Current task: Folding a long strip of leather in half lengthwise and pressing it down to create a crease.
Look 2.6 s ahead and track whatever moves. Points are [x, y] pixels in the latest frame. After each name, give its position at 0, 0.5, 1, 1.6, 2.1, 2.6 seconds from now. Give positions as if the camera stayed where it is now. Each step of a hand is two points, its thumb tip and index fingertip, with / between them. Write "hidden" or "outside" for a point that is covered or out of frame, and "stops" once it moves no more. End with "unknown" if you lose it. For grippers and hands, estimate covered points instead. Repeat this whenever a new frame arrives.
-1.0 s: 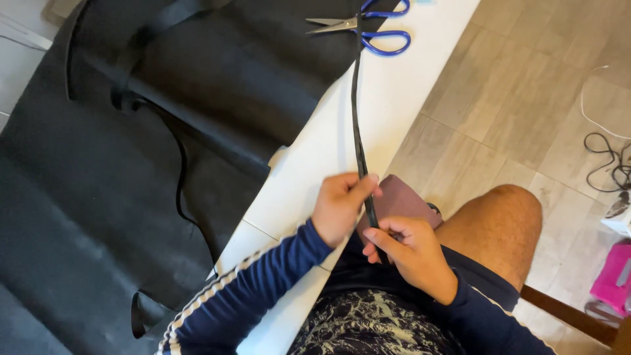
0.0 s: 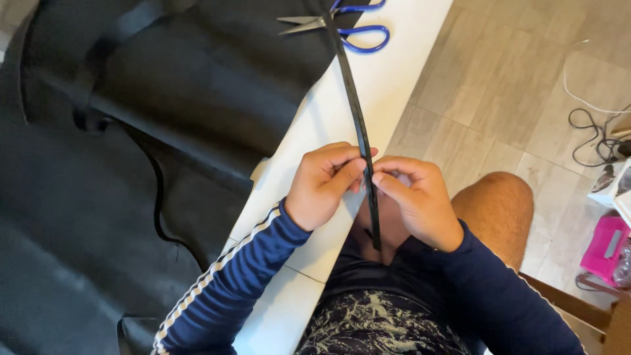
long narrow black leather strip: [359, 120] [357, 133] [356, 129] [355, 128] [348, 133] [344, 130]
left hand: [365, 161]/[372, 170] [360, 180]/[344, 196] [358, 172]/[338, 199] [352, 170]/[339, 191] [348, 164]/[334, 187] [340, 165]/[328, 178]
right hand: [367, 176]/[362, 175] [356, 188]/[368, 191] [359, 191]/[371, 196] [356, 200]/[369, 206] [353, 202]/[367, 210] [362, 207]/[365, 209]

